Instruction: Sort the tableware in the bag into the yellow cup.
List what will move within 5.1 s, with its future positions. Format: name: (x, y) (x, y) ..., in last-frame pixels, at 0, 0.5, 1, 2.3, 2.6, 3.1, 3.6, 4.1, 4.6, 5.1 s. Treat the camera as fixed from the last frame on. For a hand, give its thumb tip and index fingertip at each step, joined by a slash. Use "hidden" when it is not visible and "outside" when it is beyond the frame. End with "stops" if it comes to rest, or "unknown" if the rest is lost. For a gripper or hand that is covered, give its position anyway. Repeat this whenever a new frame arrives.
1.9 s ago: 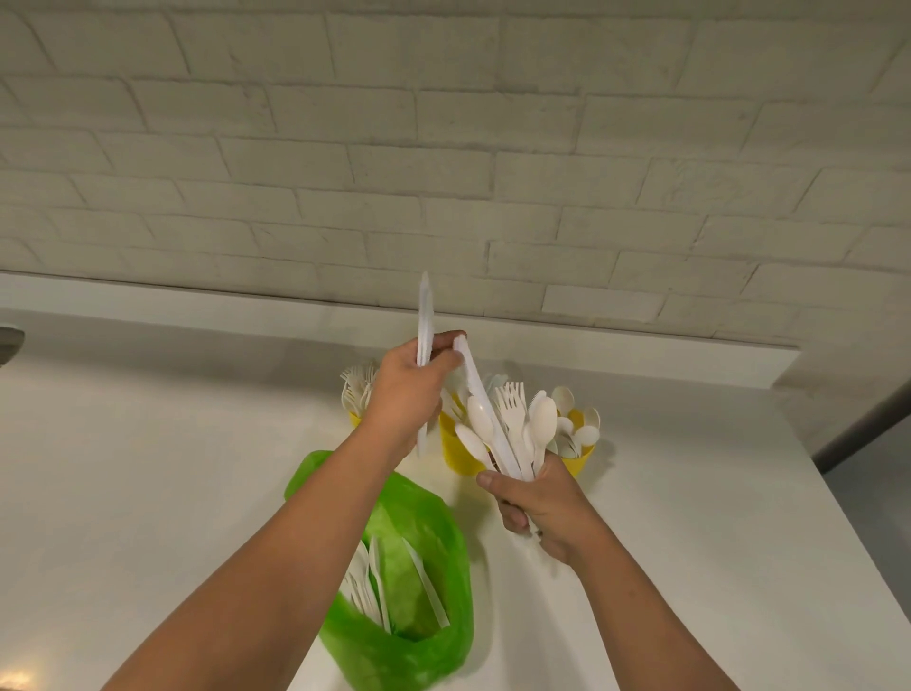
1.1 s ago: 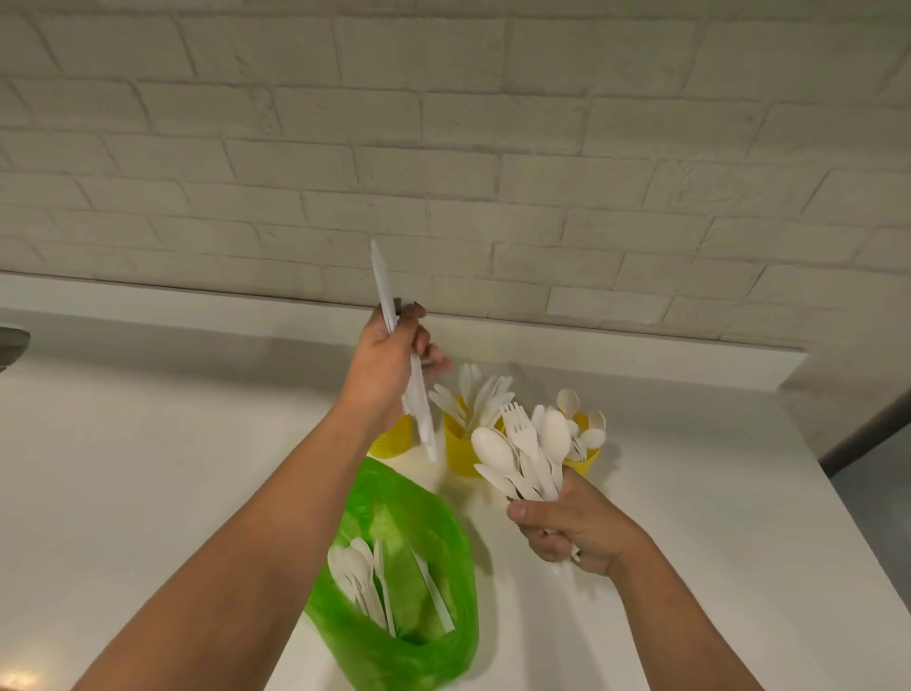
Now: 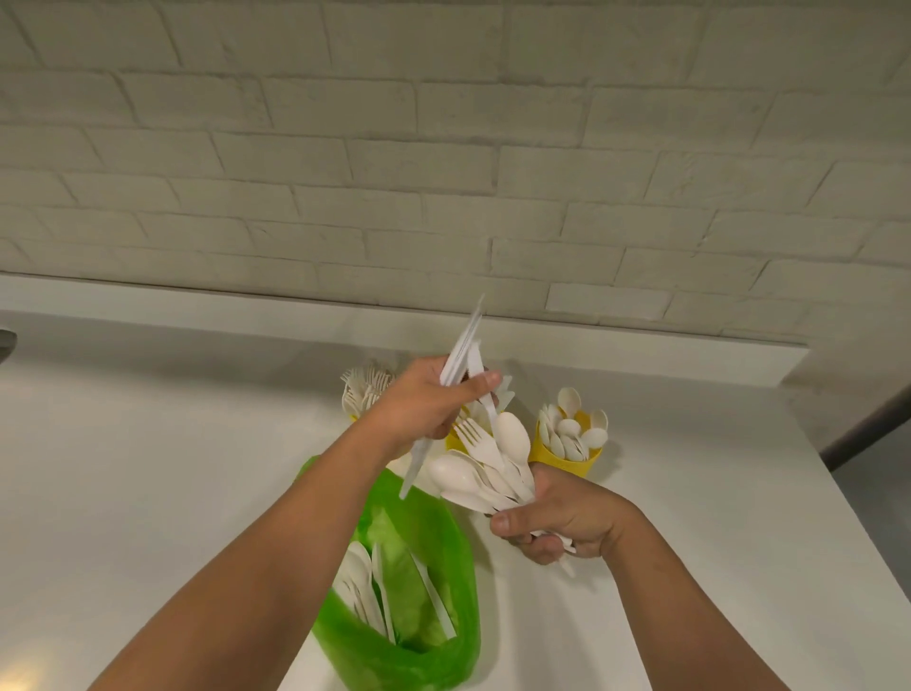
bunch of white plastic knives: (444, 388) (412, 358) (438, 375) (480, 377) hidden hidden hidden hidden hidden hidden
handful of white plastic spoons and forks: (501, 477) (512, 474) (528, 427) (569, 429) (568, 429) (567, 426) (526, 432) (528, 436) (519, 437) (597, 417)
few white plastic spoons: hidden hidden hidden hidden hidden hidden hidden (485, 423) (469, 399) (529, 356)
left hand: (497, 375)/(481, 398) (421, 304)/(415, 338) (436, 328)/(444, 352) (503, 381)/(475, 378) (504, 388)/(489, 340) (506, 370)/(507, 351) (521, 409)/(520, 440) (500, 406)/(513, 429) (496, 383)/(489, 408) (563, 366)/(531, 375)
right hand: (490, 531)/(491, 518) (482, 511)/(486, 501) (501, 407)/(502, 427) (530, 429)/(538, 442) (531, 429)/(537, 437) (527, 427)/(537, 444) (513, 421)/(493, 455) (501, 430)/(480, 439) (493, 428)/(477, 441) (571, 401)/(552, 418)

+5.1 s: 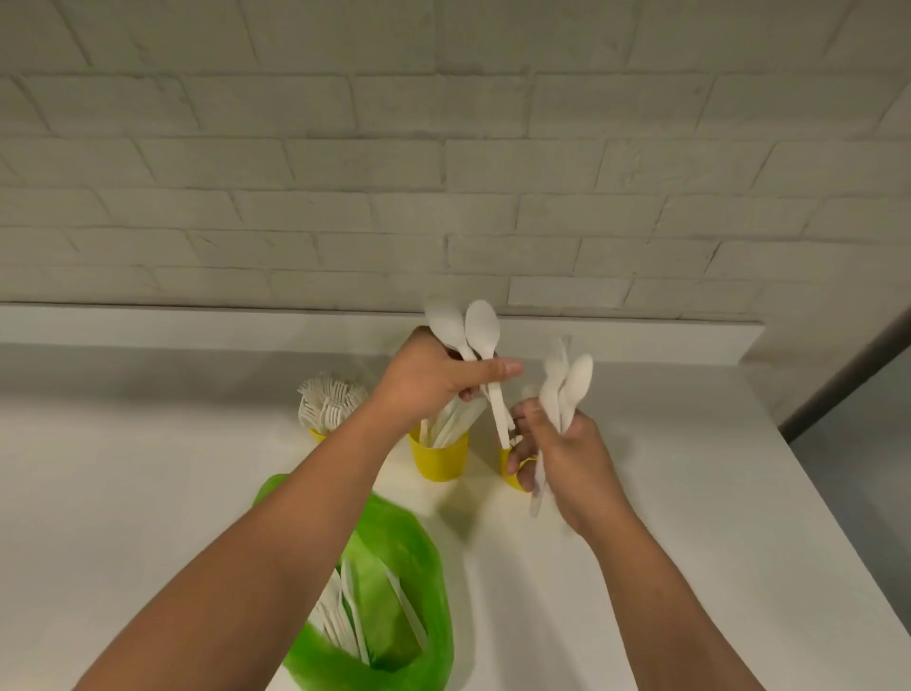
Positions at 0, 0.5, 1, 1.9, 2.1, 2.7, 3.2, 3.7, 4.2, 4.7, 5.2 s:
handful of white plastic spoons and forks: (555, 416) (626, 409) (623, 416) (597, 440) (607, 422) (547, 353) (541, 389) hidden hidden hidden hidden
few white plastic spoons: (481, 359) (541, 376) hidden hidden hidden hidden hidden hidden hidden hidden hidden
pair of white plastic forks: hidden hidden hidden (544, 378) (500, 354) (399, 352) (353, 343) (326, 352) (293, 361) (302, 377) (321, 386)
left hand: (515, 367)/(485, 378) (580, 370)/(544, 380) (585, 380)/(555, 371) (532, 331)/(528, 314) (479, 306)/(477, 279) (378, 309)/(372, 283) (331, 303)/(322, 278) (308, 310)/(299, 285) (288, 317)/(291, 293) (292, 348)/(284, 312) (311, 431)/(297, 401)
right hand: (528, 402)/(511, 420) (597, 403)/(584, 429) (590, 407)/(583, 428) (588, 409)/(551, 434) (598, 399)/(586, 414) (535, 345)/(526, 345) (514, 397)/(528, 339) (508, 377)/(521, 335) (272, 364)/(289, 361) (298, 392)/(294, 389) (312, 407)/(302, 392)

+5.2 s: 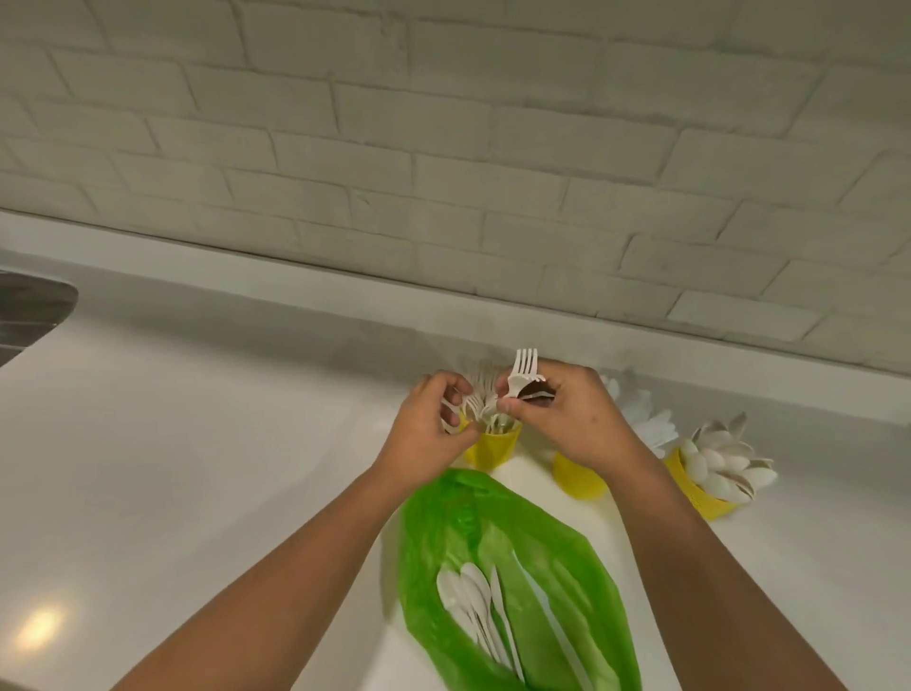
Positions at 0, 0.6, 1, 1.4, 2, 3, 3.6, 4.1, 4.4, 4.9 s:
green plastic bag: (515, 587) (515, 587) (515, 587) (515, 587) (496, 585) (478, 611) (466, 622) (465, 621) (478, 633) (478, 633)
pair of white plastic forks: (518, 385) (505, 404) hidden hidden hidden hidden hidden hidden hidden hidden
bundle of white plastic cutlery, mostly spoons: (478, 611) (478, 611) (478, 611) (478, 611) (464, 617) (579, 567) (503, 572) (560, 583) (641, 514) (757, 512)
single white plastic knife: (555, 627) (555, 627) (555, 627) (555, 627) (555, 627) (555, 627) (544, 630) (532, 634) (583, 565) (615, 418)
left hand: (481, 427)/(471, 392) (488, 407)/(476, 362) (468, 398)/(477, 381) (483, 573)/(483, 547) outside/(407, 683) (412, 643)/(408, 616) (470, 673)/(475, 633) (445, 634)/(457, 573) (553, 546)/(555, 522) (631, 442)/(617, 419)
right hand: (503, 405)/(500, 388) (495, 424)/(520, 340) (491, 410)/(494, 372) (505, 517)/(504, 526) (437, 678)/(487, 609) (550, 594)/(542, 584) (504, 600)/(516, 598) (533, 627)/(548, 635) (596, 550)/(611, 564) (722, 498)/(737, 519)

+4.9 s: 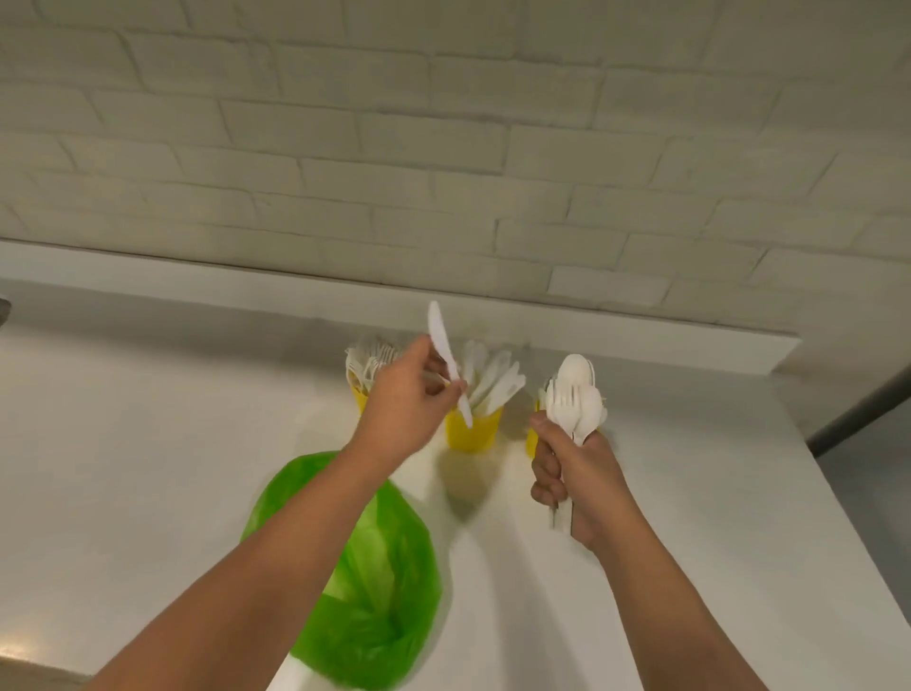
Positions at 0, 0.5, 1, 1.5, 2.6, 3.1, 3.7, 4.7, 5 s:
bundle of white plastic cutlery, mostly spoons: (571, 435) (589, 419) (589, 415) (583, 413) (507, 377) (493, 374) (493, 386) (488, 403) (491, 403)
single white plastic knife: (450, 365) (489, 373) hidden hidden hidden hidden hidden hidden hidden
few white plastic forks: hidden hidden hidden (543, 445) (383, 343) (375, 352) (381, 360) hidden hidden
left hand: (461, 383)/(448, 364) (461, 385)/(491, 317) (511, 359)/(500, 349) (529, 402)/(542, 397) (380, 317)/(388, 302) (375, 338)/(376, 320) (388, 375)/(387, 357) (478, 351)/(490, 345) (500, 349)/(490, 341)
right hand: (529, 421)/(542, 436) (590, 411)/(547, 412) (575, 412)/(555, 419) (572, 413)/(563, 414) (499, 383)/(493, 390) (490, 381)/(483, 390) (490, 377)/(480, 404) (458, 423)/(475, 430) (455, 430)/(463, 426)

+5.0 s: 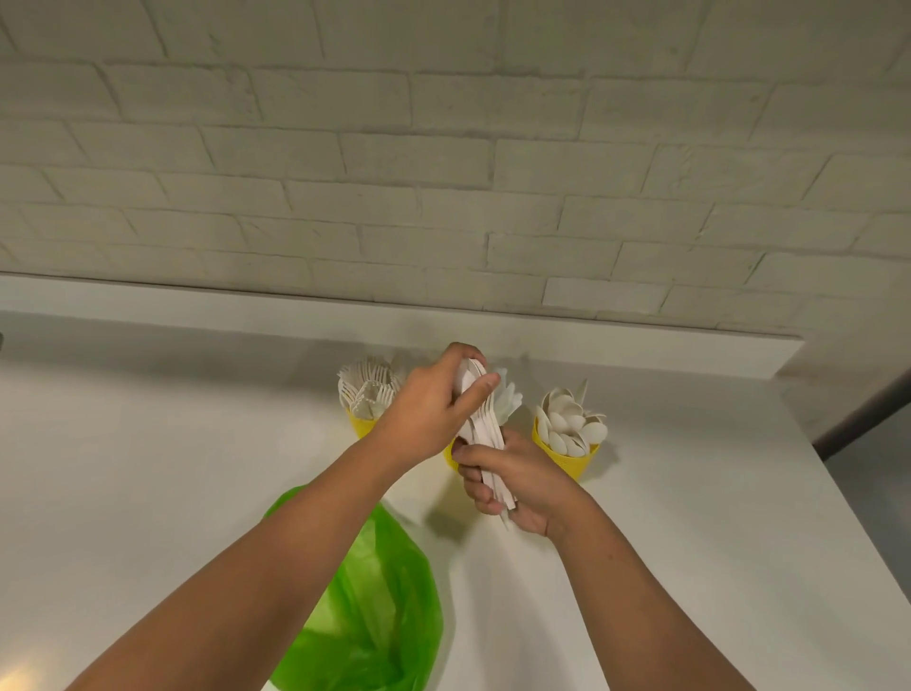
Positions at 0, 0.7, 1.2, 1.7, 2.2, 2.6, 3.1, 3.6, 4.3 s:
bundle of white plastic cutlery, mostly spoons: (485, 432) (511, 440) (588, 411) (663, 363) (614, 385) (605, 400) (599, 410) (599, 422) (612, 414)
left hand: (493, 373)/(483, 364) (512, 375)/(503, 382) (631, 361)/(630, 352) (593, 445)/(592, 399) (579, 453)/(578, 420) (593, 430)/(581, 404) (599, 380)/(614, 374) (584, 395)/(598, 392) (574, 398)/(588, 391)
right hand: (450, 459)/(458, 455) (499, 450)/(488, 462) (555, 418)/(552, 418) (626, 359)/(633, 360) (588, 384)/(601, 399) (581, 395)/(596, 417) (575, 418)/(589, 420) (583, 426)/(583, 424) (608, 409)/(600, 407)

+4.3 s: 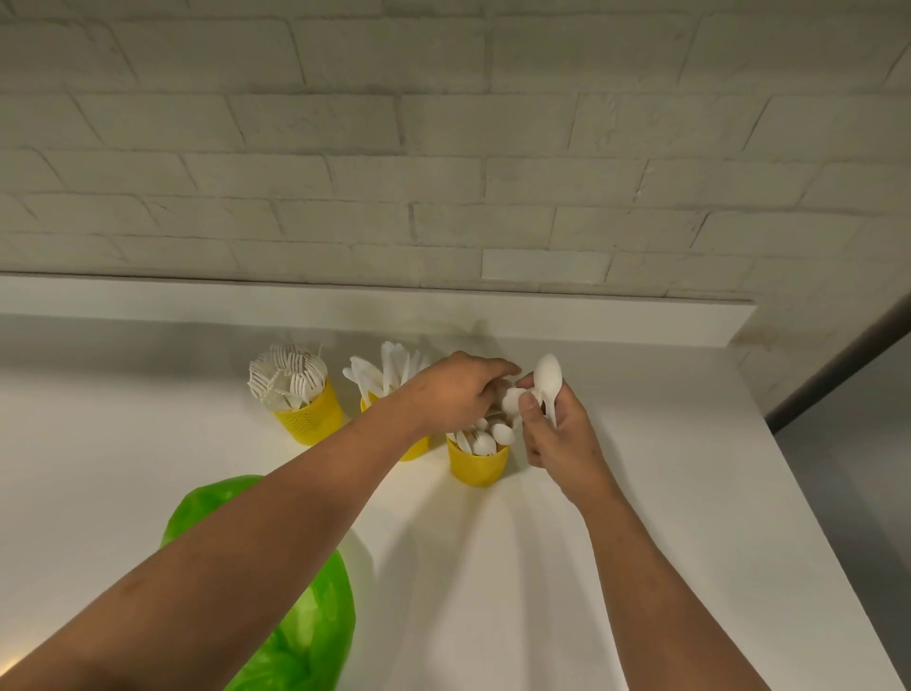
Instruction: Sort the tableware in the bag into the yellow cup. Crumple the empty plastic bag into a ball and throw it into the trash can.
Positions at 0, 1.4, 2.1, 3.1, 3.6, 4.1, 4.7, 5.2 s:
green plastic bag: (285, 601) (285, 601) (285, 601) (285, 601) outside outside outside hidden
bundle of white plastic cutlery, mostly spoons: (534, 395) (513, 410) (513, 393) hidden hidden hidden hidden hidden
left hand: (496, 379)/(515, 370) (482, 429)/(487, 417) (479, 418)/(517, 395) (430, 470)/(439, 451) (228, 520)/(236, 471) (191, 612)/(204, 515) (135, 481)/(116, 456) (107, 519)/(147, 417)
right hand: (525, 390)/(520, 388) (524, 405)/(511, 424) (537, 396)/(532, 382) (507, 432)/(505, 399) (289, 608)/(329, 496) (286, 509)/(258, 493) (146, 539)/(177, 485) (177, 489)/(122, 502)

